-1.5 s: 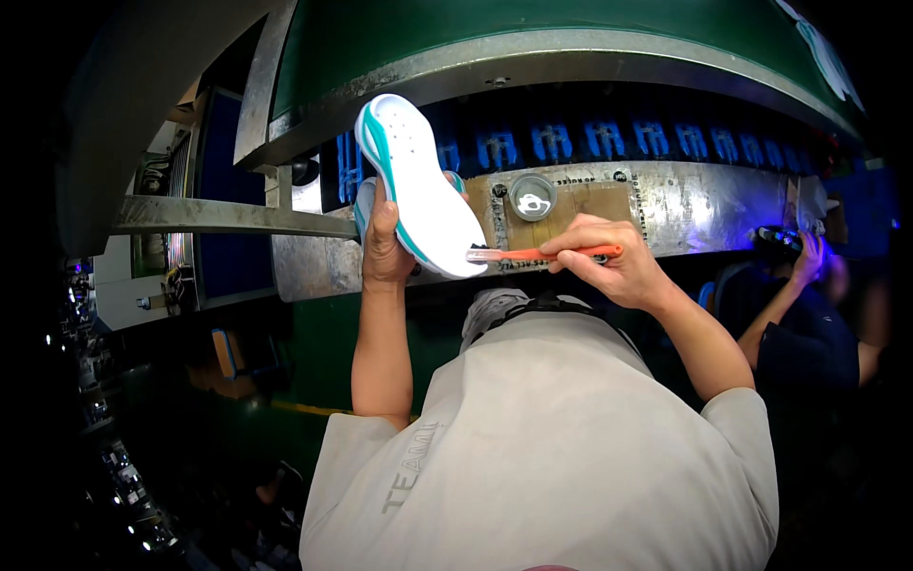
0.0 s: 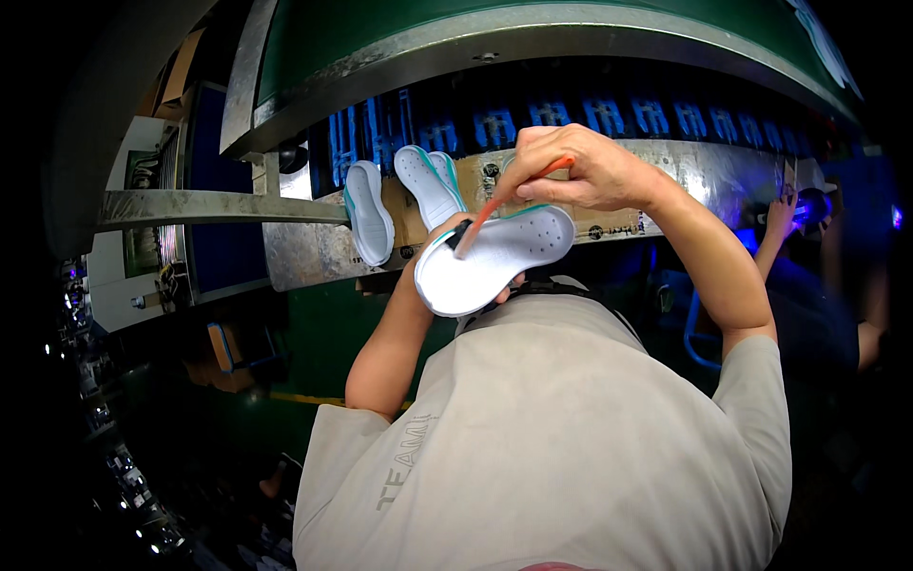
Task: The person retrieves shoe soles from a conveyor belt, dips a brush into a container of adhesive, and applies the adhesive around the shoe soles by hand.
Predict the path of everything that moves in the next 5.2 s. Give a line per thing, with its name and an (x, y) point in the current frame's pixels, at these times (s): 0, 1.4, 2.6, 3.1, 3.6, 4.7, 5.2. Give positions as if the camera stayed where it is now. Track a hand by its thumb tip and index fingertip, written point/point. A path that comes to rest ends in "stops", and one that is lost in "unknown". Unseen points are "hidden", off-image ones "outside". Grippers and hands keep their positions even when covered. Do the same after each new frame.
orange-handled brush: (499, 203) (588, 191) (547, 173) (550, 163) (478, 170) (483, 195) (493, 202)
white and teal shoe sole: (427, 187) (427, 187) (407, 213) (409, 206) (413, 201) (421, 192) (416, 244)
left hand: (481, 218)/(523, 241) (288, 25)/(325, 17) (390, 236)/(423, 206) (404, 225)/(427, 197) (425, 245)/(449, 185) (459, 246)/(445, 180) (374, 235)/(444, 217)
right hand: (519, 200)/(501, 197) (618, 198)/(604, 190) (553, 170)/(549, 170) (555, 165)/(553, 161) (504, 180)/(491, 170) (510, 181)/(488, 190) (513, 201)/(494, 189)

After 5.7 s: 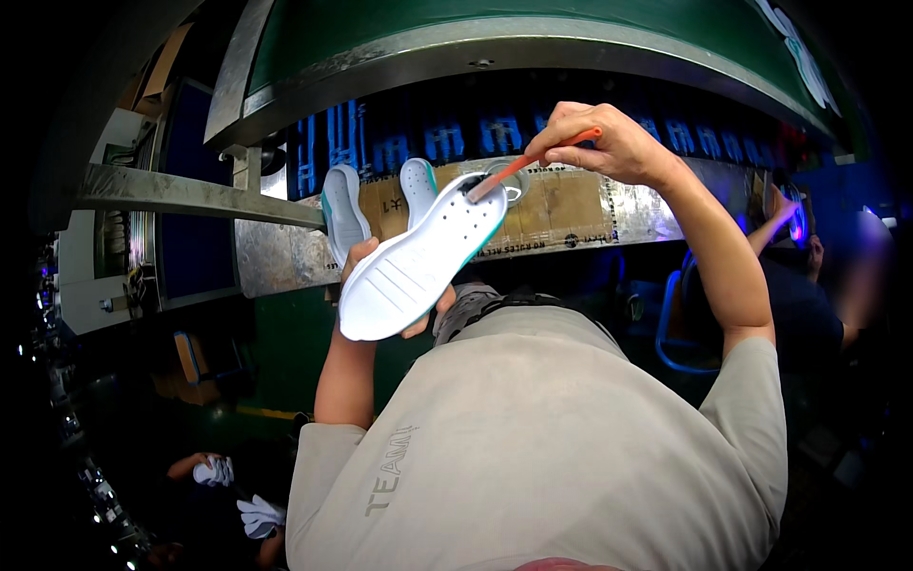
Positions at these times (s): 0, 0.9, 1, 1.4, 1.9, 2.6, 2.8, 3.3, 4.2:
orange-handled brush: (531, 157) (621, 192) (623, 202) (608, 214) (551, 194) (525, 174) (538, 181) (535, 188) (501, 226)
white and teal shoe sole: (424, 257) (370, 144) (321, 72) hidden hidden hidden hidden hidden hidden
white and teal shoe sole: (418, 191) (418, 191) (418, 191) (418, 191) (423, 201) (424, 198) (440, 233) (430, 218) (378, 181)
left hand: (371, 237)/(453, 246) (293, 149)/(397, 133) (249, 87)/(345, 48) (253, 0)/outside (443, 232)/(406, 214) (418, 232)/(420, 226) (427, 263)/(443, 252) (415, 240)/(450, 223) (410, 239)/(408, 177)
right hand: (546, 167)/(531, 160) (644, 199)/(630, 190) (646, 208)/(633, 199) (632, 220)/(619, 213) (564, 190)/(559, 190) (528, 177)/(528, 174) (549, 182)/(546, 178) (543, 189)/(537, 186) (515, 224)/(506, 224)

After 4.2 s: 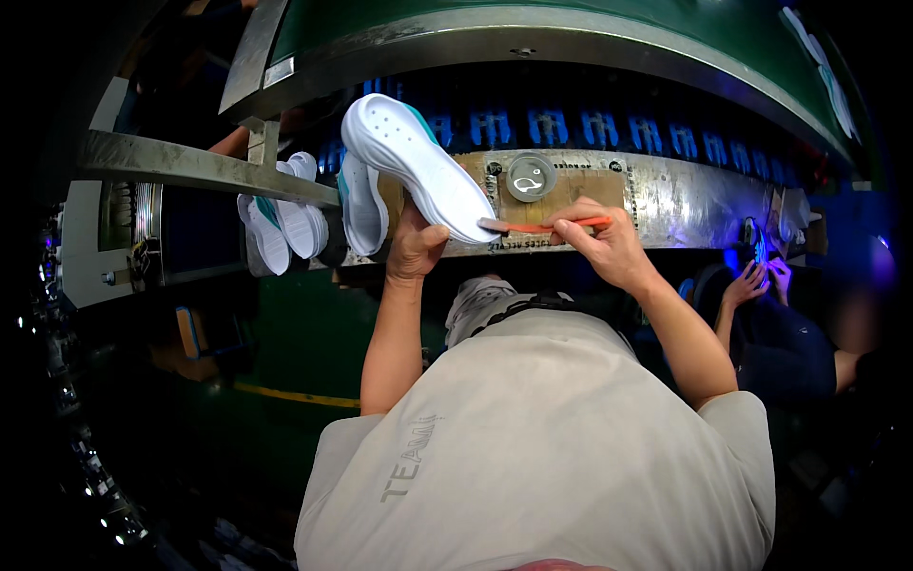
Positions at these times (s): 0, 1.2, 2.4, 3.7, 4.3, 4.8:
orange-handled brush: (542, 227) (560, 198) (659, 192) (558, 184) (547, 172) (521, 180)
white and teal shoe sole: (419, 168) (500, 255) outside hidden hidden hidden
white and teal shoe sole: (362, 203) (362, 203) (362, 203) (379, 195) (439, 236) (458, 248)
left hand: (447, 232)/(444, 164) (456, 224)/(519, 250) (349, 0)/outside (372, 207)/(362, 206) (408, 249)/(444, 232) (407, 232)/(472, 230)
right hand: (557, 227)/(547, 225) (585, 205)/(565, 194) (685, 204)/(671, 192) (563, 184)/(557, 181) (550, 178)/(550, 173) (538, 185)/(523, 177)

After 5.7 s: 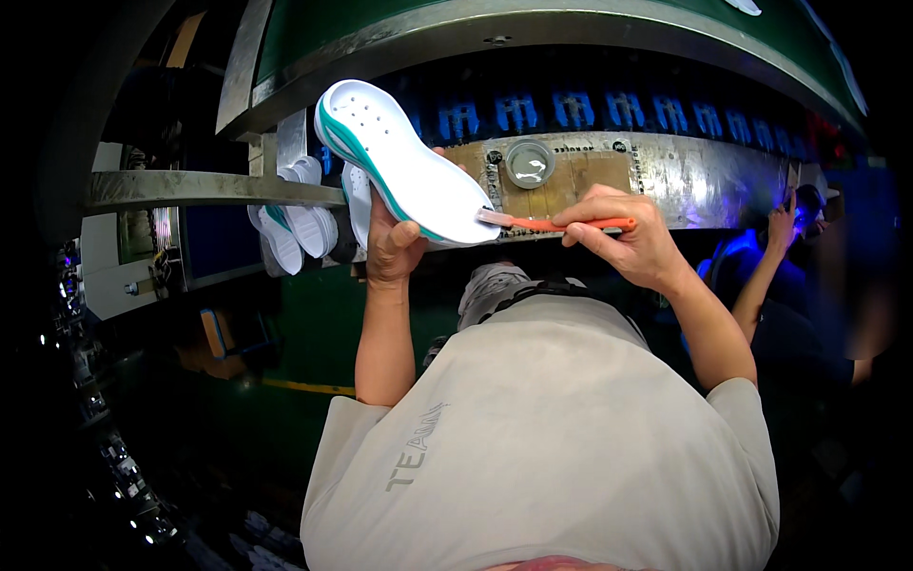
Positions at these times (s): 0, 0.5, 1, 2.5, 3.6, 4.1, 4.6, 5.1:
orange-handled brush: (553, 224) (528, 208) (595, 167) (544, 166) (523, 157) (527, 236) (491, 202) (574, 187)
white and teal shoe sole: (407, 163) (425, 162) (441, 183) hidden hidden hidden hidden hidden
white and teal shoe sole: (357, 203) (357, 203) (357, 203) (388, 212) (439, 227) (393, 169) (404, 174) (466, 204)
left hand: (419, 228)/(416, 145) (469, 241)/(427, 157) (377, 194)/(456, 152) (381, 224)/(390, 208) (403, 226)/(461, 203) (376, 205)/(394, 141) (428, 231)/(401, 160) (424, 206)/(461, 174)
right hand: (572, 230)/(561, 221) (557, 189)/(532, 209) (633, 171)/(609, 168) (546, 169)/(547, 165) (543, 165)/(531, 154) (543, 238)/(534, 233) (515, 188)/(492, 206) (606, 190)/(584, 189)

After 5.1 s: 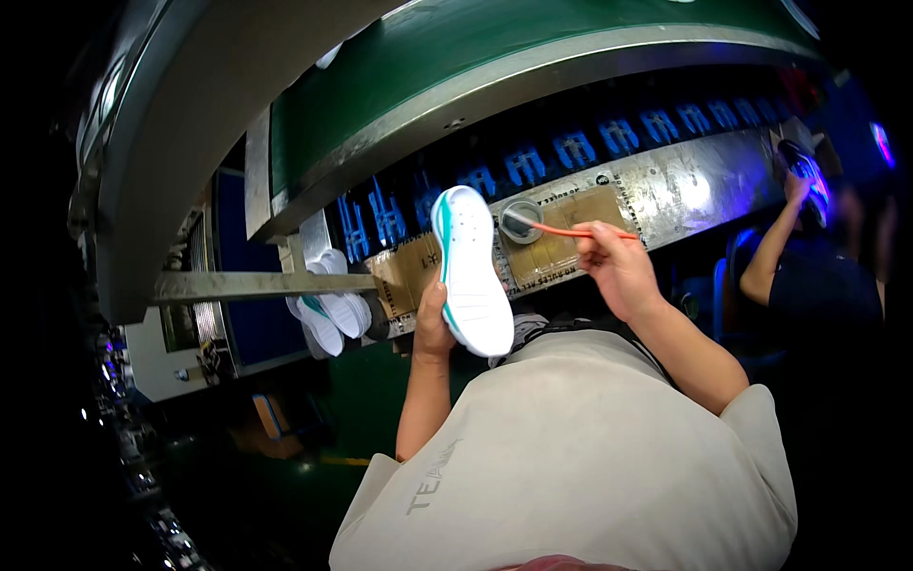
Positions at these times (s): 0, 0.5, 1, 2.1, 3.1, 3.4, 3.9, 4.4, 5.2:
orange-handled brush: (568, 231) (606, 267) (540, 275) (410, 293) (414, 283) (378, 300) hidden hidden hidden
stack of white shoe soles: (317, 323) (317, 323) (317, 323) (330, 308) (309, 304) (286, 367) (394, 315) (438, 275) (417, 254)
stack of white shoe soles: (344, 298) (344, 298) (344, 298) (344, 298) (344, 298) (344, 298) (344, 298) (336, 300) (367, 289)
white and teal shoe sole: hidden hidden hidden hidden hidden hidden (424, 299) (471, 264) (444, 247)
left hand: (435, 280)/(466, 244) (384, 51)/(427, 41) (418, 342)/(423, 340) (347, 316)/(343, 320) (319, 323)/(308, 327) (309, 377)/(301, 374) (426, 341)/(408, 327) (334, 312)/(326, 321) (369, 301)/(369, 303)
right hand: (597, 226)/(578, 231) (632, 266)/(616, 262) (552, 274)/(546, 279) (415, 301)/(417, 308) (425, 309)/(425, 307) (398, 342)/(387, 319) (426, 321)/(423, 292) (472, 283)/(471, 259) (446, 262)/(445, 235)

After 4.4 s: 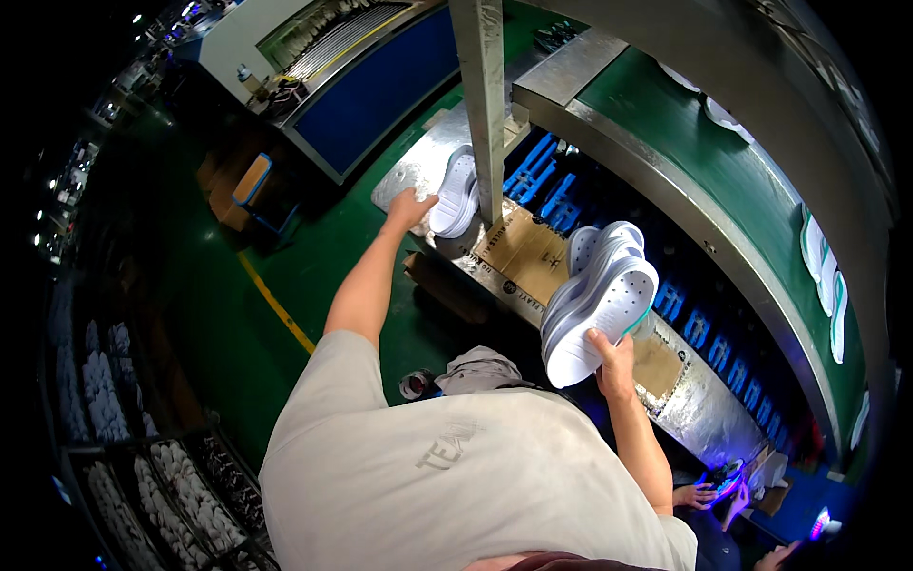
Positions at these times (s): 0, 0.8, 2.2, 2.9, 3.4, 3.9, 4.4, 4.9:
orange-handled brush: hidden hidden (600, 254) (606, 263) (621, 269) (663, 341) (677, 398) (675, 329)
stack of white shoe soles: (599, 307) (567, 261) (559, 262) (567, 263) (570, 237) stops
stack of white shoe soles: (455, 193) (475, 215) (508, 241) (513, 242) (535, 232) stops
white and teal shoe sole: (603, 321) (574, 275) (556, 271) (564, 274) (574, 285) (579, 328) (618, 347) (610, 274)
left hand: (445, 198)/(425, 194) (469, 226)/(462, 224) (494, 247)/(481, 223) (499, 241)/(493, 238) (556, 264)/(566, 265) (563, 308)/(595, 334) (599, 339)/(624, 361) (598, 304)/(611, 267)
right hand: (595, 333)/(601, 316) (567, 286)/(582, 269) (566, 269)/(575, 270) (574, 270)/(589, 269) (593, 283)/(596, 283) (648, 360)/(655, 345) (681, 404)/(676, 396) (680, 344)/(677, 329)

